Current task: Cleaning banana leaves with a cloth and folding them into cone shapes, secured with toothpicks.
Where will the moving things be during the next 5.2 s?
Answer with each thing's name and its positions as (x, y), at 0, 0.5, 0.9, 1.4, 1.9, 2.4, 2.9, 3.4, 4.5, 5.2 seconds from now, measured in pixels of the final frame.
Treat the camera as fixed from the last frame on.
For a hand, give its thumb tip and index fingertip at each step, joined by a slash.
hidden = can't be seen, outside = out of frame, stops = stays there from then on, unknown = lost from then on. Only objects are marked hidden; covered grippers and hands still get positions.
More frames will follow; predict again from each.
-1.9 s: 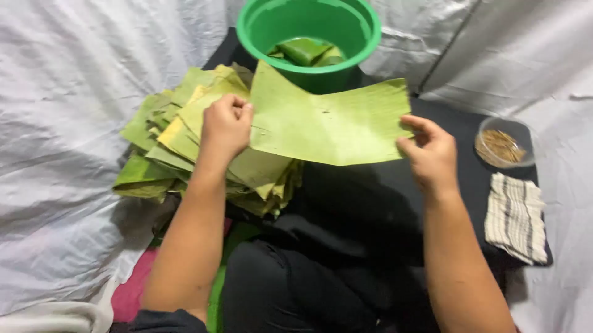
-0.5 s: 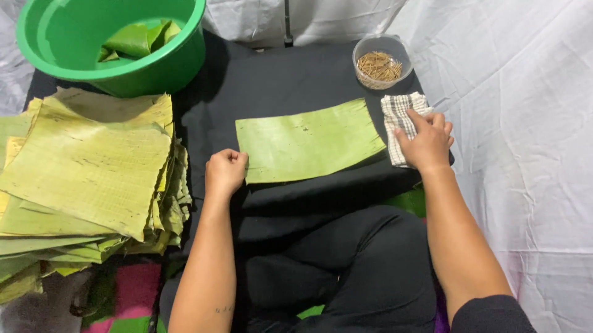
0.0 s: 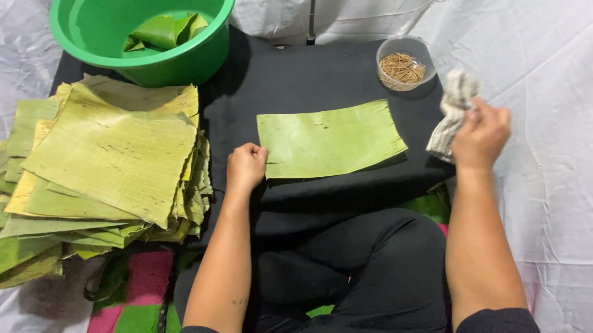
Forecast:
rectangular banana leaf piece: (330, 142) (335, 142) (321, 147) (327, 145) (333, 140) (328, 145) (339, 141) (326, 146) (343, 140) (328, 143)
white checkered cloth: (455, 113) (287, 134) (333, 126) (361, 102) (284, 137) (373, 124) (283, 134) (343, 126) (294, 135) (407, 115)
right hand: (473, 114)/(473, 101) (292, 143)/(284, 132) (337, 135)/(334, 124) (373, 109)/(365, 95) (287, 140)/(279, 135) (383, 129)/(375, 117) (297, 140)/(280, 129) (353, 133)/(341, 123) (306, 137)/(292, 133) (426, 113)/(415, 104)

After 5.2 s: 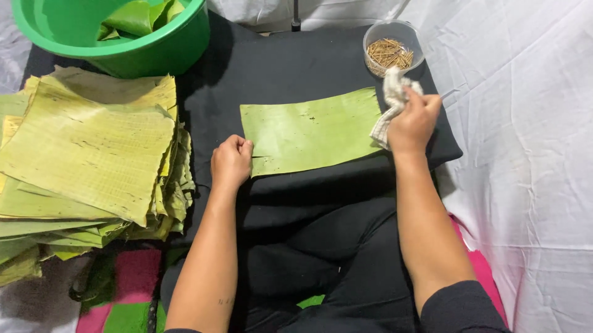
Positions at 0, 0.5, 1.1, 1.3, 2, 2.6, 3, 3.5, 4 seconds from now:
rectangular banana leaf piece: (313, 134) (324, 129) (312, 135) (313, 136) (305, 139) (308, 138) (316, 136) (313, 135) (296, 134)
white checkered cloth: (393, 104) (270, 129) (352, 113) (366, 114) (333, 132) (335, 113) (270, 114) (242, 85) (328, 113)
left hand: (247, 145)/(247, 152) (247, 145)/(246, 153) (247, 146)/(246, 153) (247, 146)/(246, 153) (256, 146)/(237, 132) (361, 134)/(351, 112) (287, 134)/(281, 111) (251, 100)/(241, 78) (345, 139)/(337, 114)
right hand: (412, 102)/(401, 92) (283, 127)/(269, 121) (357, 119)/(352, 112) (371, 117)/(367, 109) (355, 114)/(360, 104) (375, 121)/(375, 109) stops

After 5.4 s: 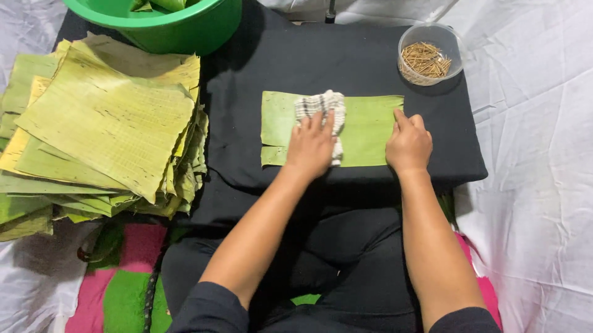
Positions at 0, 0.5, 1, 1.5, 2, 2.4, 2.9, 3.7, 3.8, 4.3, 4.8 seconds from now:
rectangular banana leaf piece: (347, 131) (329, 129) (310, 127) (333, 130) (330, 127) (311, 125) (333, 128) (326, 124) (327, 126) (337, 137) (341, 119)
white checkered cloth: (322, 113) (262, 110) (353, 109) (306, 110) (275, 97) (349, 114) (300, 109) (232, 103) (229, 105) (224, 109) (224, 109)
left hand: (333, 139)/(329, 115) (273, 129)/(266, 111) (357, 122)/(359, 103) (315, 133)/(310, 110) (277, 109)/(268, 88) (358, 133)/(361, 114) (310, 133)/(307, 110) (251, 152)/(263, 124) (257, 167)/(268, 139) (275, 172)/(273, 138) (264, 111)/(261, 104)
right hand: (396, 127)/(396, 112) (395, 126)/(395, 113) (397, 126)/(398, 112) (396, 127)/(396, 111) (396, 125)/(396, 110) (397, 123)/(397, 110) (396, 123)/(395, 111) (406, 125)/(386, 115) (409, 144)/(387, 119) (399, 136)/(392, 131) (430, 74)/(436, 67)

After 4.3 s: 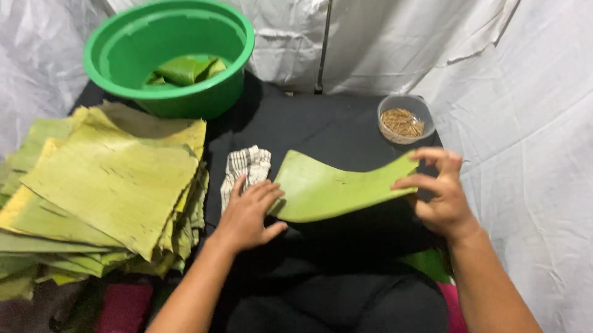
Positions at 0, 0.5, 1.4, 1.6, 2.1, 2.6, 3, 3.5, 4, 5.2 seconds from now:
rectangular banana leaf piece: (341, 191) (344, 175) (335, 181) (334, 181) (333, 184) (352, 182) (336, 178) (332, 179) (348, 179) (354, 180)
white checkered cloth: (245, 171) (245, 171) (245, 171) (253, 151) (240, 148) (344, 163) (317, 162) (280, 144) (333, 162) (339, 164)
left hand: (283, 225)/(281, 192) (274, 169)/(271, 162) (288, 181)/(285, 167) (268, 162)/(254, 146) (235, 160)/(230, 148) (340, 170)/(346, 150) (314, 170)/(313, 153) (273, 153)/(267, 137) (338, 173)/(329, 153) (340, 173)/(343, 157)
right hand: (399, 190)/(392, 186) (420, 136)/(424, 130) (389, 175)/(393, 164) (391, 177)/(392, 166) stops

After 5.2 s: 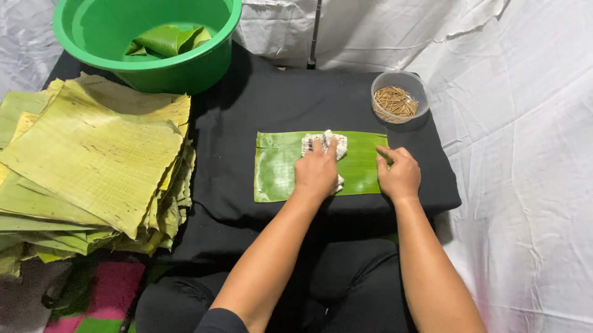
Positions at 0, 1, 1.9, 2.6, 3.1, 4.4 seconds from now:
rectangular banana leaf piece: (343, 166) (347, 168) (324, 170) (321, 170) (322, 168) (320, 161)
white checkered cloth: (327, 148) (330, 152) (299, 139) (252, 152) (299, 137) (381, 144)
left hand: (329, 158)/(333, 141) (332, 162)/(336, 145) (300, 149)/(301, 127) (252, 161)/(252, 146) (302, 147)/(298, 130) (271, 159)/(255, 158)

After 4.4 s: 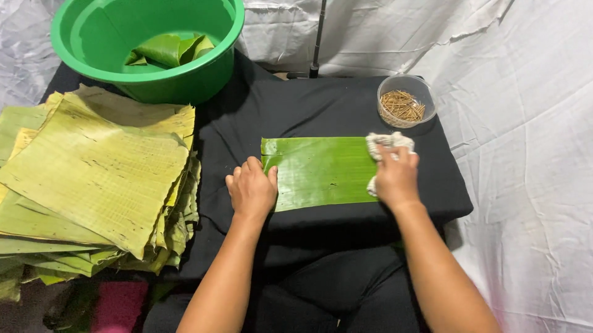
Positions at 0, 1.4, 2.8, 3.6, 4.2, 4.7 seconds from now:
rectangular banana leaf piece: (326, 171) (309, 175) (329, 176) (353, 172) (332, 172) (357, 172)
white checkered cloth: (387, 151) (323, 147) (345, 155) (310, 155) (398, 152) (319, 157)
right hand: (379, 165)/(377, 150) (317, 163)/(314, 146) (343, 171)/(338, 156) (308, 169)/(304, 155) (399, 164)/(398, 150) (315, 172)/(311, 158)

